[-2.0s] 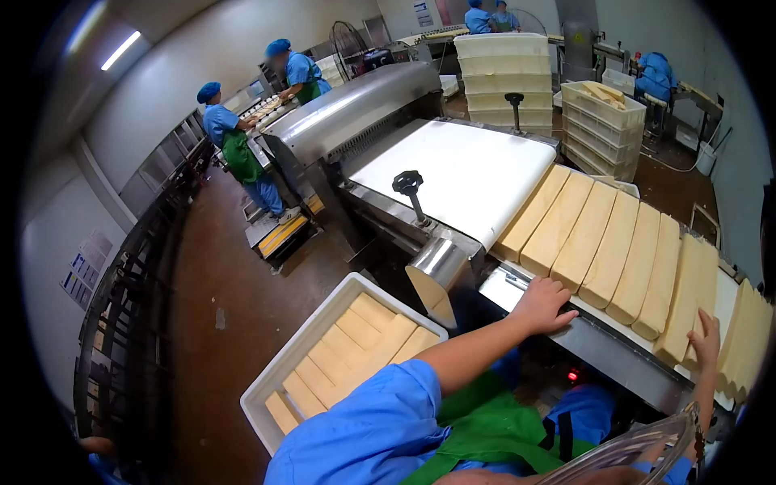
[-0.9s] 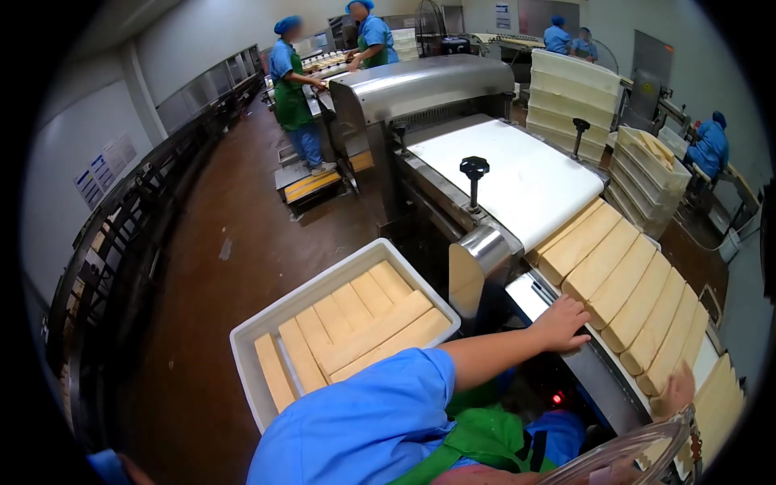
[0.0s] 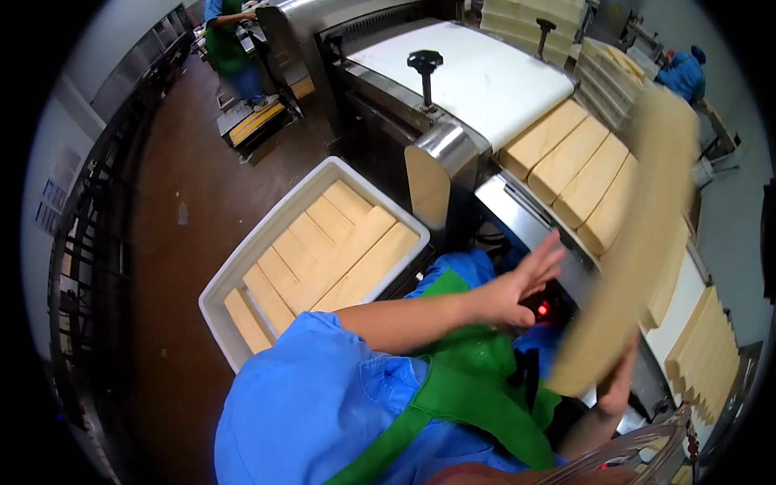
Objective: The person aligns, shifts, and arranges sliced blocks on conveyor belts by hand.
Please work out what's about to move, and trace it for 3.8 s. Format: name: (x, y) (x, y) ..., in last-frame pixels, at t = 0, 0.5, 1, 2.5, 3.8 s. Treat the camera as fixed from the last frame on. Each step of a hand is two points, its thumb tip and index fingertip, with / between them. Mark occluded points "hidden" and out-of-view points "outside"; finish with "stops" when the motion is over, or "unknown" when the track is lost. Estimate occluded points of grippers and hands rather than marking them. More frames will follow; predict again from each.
long pale yellow cake block: (633, 242) (273, 224) (322, 234) (304, 214) (308, 208)
left hand: (533, 325)/(557, 240) (285, 226)/(262, 188) (324, 248)/(334, 226) (318, 223)/(314, 194) (274, 287)/(240, 286)
right hand: (596, 395)/(629, 322) (675, 346)/(692, 338) (678, 336)/(686, 331) (677, 341)/(690, 336) (679, 352)/(694, 345)

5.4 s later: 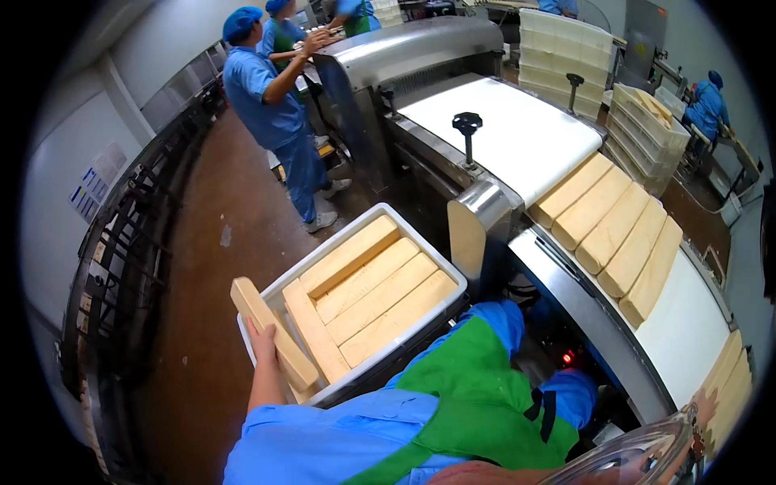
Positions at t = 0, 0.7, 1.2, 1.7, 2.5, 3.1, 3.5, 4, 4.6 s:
long pale yellow cake block: (720, 370) (711, 355) (711, 355) (711, 355) (711, 355) (705, 342) (685, 315) (643, 259) (639, 255)
long pale yellow cake block: hidden (728, 378) (727, 365) (727, 365) (727, 365) (716, 357) (697, 329) (650, 281) (640, 260)
long pale yellow cake block: hidden (730, 394) (731, 393) (723, 387) (723, 387) (718, 380) (704, 353) (671, 305) (673, 300)
long pale yellow cake block: hidden hidden hidden hidden (719, 406) (720, 398) (713, 365) (688, 319) (694, 309)
long pale yellow cake block: hidden hidden hidden hidden hidden (732, 395) (728, 362) (708, 321) (698, 319)
left hand: (272, 323)/(250, 311) (316, 317)/(303, 309) (444, 297)/(437, 275) (522, 308)/(530, 282) (575, 289)/(586, 263) (577, 290)/(588, 266) (574, 294)/(585, 268) (583, 300)/(599, 269) (600, 299)/(626, 266)
right hand: (702, 393)/(718, 388) (702, 397)/(715, 401) (713, 404)/(715, 414) unknown

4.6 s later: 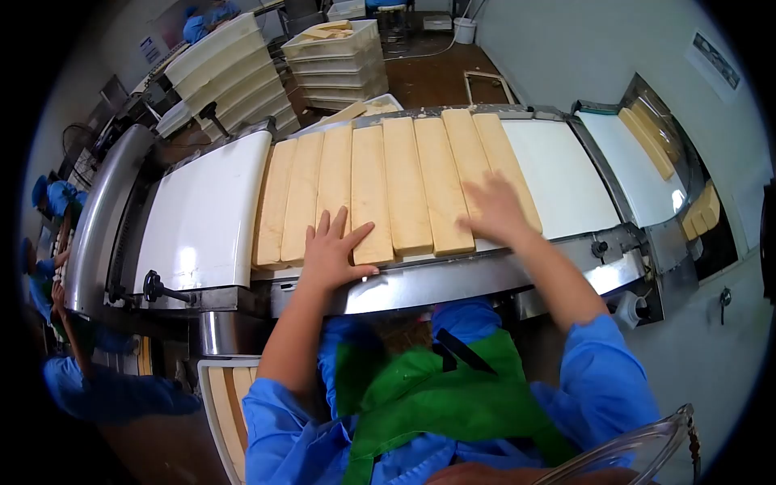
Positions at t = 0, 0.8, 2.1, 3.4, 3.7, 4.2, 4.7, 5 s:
long pale yellow cake block: (370, 194) (352, 194) outside stops
long pale yellow cake block: (444, 184) (432, 174) (322, 297) stops
long pale yellow cake block: (473, 170) (467, 172) (352, 309) stops
left hand: (373, 271)/(365, 222) (395, 252)/(388, 206) (352, 292)/(331, 271) stops
right hand: (458, 221)/(468, 185) (424, 247)/(420, 197) outside (493, 197)/(496, 170) (506, 204)/(510, 184) (501, 210)/(509, 186) (502, 212)/(508, 187) unknown

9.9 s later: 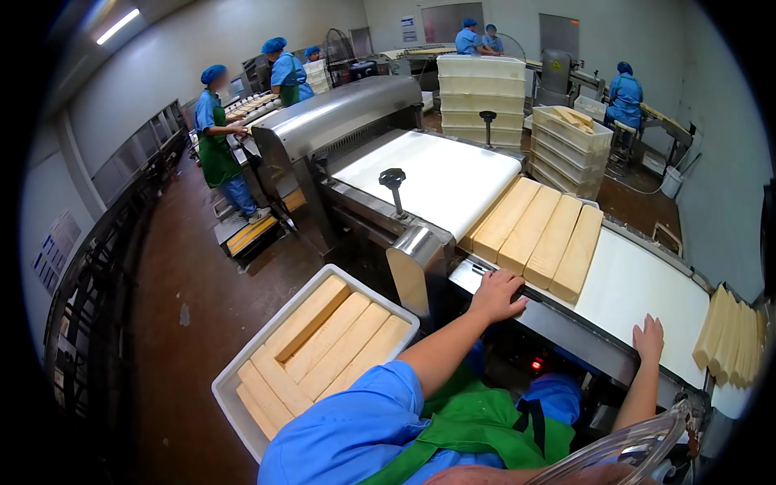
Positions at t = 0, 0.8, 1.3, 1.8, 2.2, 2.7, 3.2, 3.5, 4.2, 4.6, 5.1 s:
long pale yellow cake block: (711, 327) (711, 327) (711, 327) (705, 315) (679, 327) (679, 327) (679, 327) (665, 319) (559, 250) (564, 233) (565, 220)
long pale yellow cake block: hidden (721, 335) (721, 335) (721, 335) (711, 324) (699, 323) (699, 323) (685, 315) (588, 253) (590, 238) (586, 233)
long pale yellow cake block: hidden (728, 343) (728, 343) (728, 343) (728, 343) (719, 331) (711, 327) (699, 316) (612, 257) (612, 250) (607, 244)
left hand: (524, 301)/(522, 282) (524, 302)/(521, 284) (524, 297)/(519, 284) (521, 296)/(520, 284) (520, 295)/(520, 283) (521, 295)/(521, 285) (522, 296)/(522, 285) (524, 295)/(523, 283) (536, 294)/(535, 284) (542, 277)/(533, 278) (523, 287)/(525, 259)
right hand: (637, 330)/(650, 316) (634, 329)/(648, 318) (636, 328)/(652, 314) (687, 338)/(702, 330) (695, 355)/(712, 346) (704, 362)/(719, 359) (707, 335)/(711, 343) (685, 335)/(701, 335) (582, 274)/(614, 271) (553, 288)/(572, 260) (685, 322)/(702, 308)

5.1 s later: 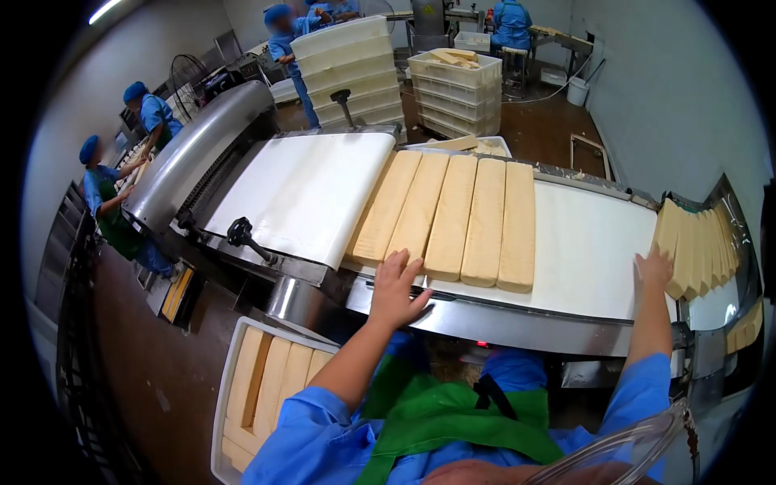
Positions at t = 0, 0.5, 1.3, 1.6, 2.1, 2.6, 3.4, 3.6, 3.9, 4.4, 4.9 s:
long pale yellow cake block: (518, 227) (518, 227) (518, 227) (518, 227) (518, 227) (518, 227) (518, 227) (518, 227) (518, 227) (466, 212) (444, 209)
long pale yellow cake block: (664, 240) (669, 255) (646, 245) (646, 245) (646, 245) (646, 245) (618, 237) (591, 235) (516, 235) (499, 223) (476, 218)
long pale yellow cake block: (680, 252) (680, 252) (676, 252) (663, 253) (663, 253) (663, 253) (636, 251) (610, 250) (541, 242) (528, 227) (512, 224)
long pale yellow cake block: hidden hidden (694, 252) (685, 255) (673, 258) (673, 258) (654, 253) (630, 248) (569, 236) (557, 228) (544, 227)
long pale yellow cake block: hidden hidden (700, 245) (700, 245) (700, 245) (686, 244) (671, 243) (649, 243) (595, 233) (586, 237) (570, 223)
left hand: (428, 292)/(419, 261) (426, 292)/(419, 263) (423, 292)/(418, 266) (418, 291)/(416, 266) (415, 288)/(412, 264) (418, 288)/(412, 262) (417, 290)/(413, 264) (418, 292)/(414, 265) (431, 296)/(426, 266) (482, 292)/(485, 247) (489, 268)/(483, 229)
right hand: (636, 257)/(653, 238) (662, 301)/(674, 271) (666, 294)/(682, 279) (676, 290)/(692, 284) (685, 284)/(696, 289) (679, 280)/(693, 275) (659, 263)/(679, 272) (636, 266)/(657, 271) (578, 257)/(605, 257) (504, 298)/(517, 253) (544, 260)/(554, 232)

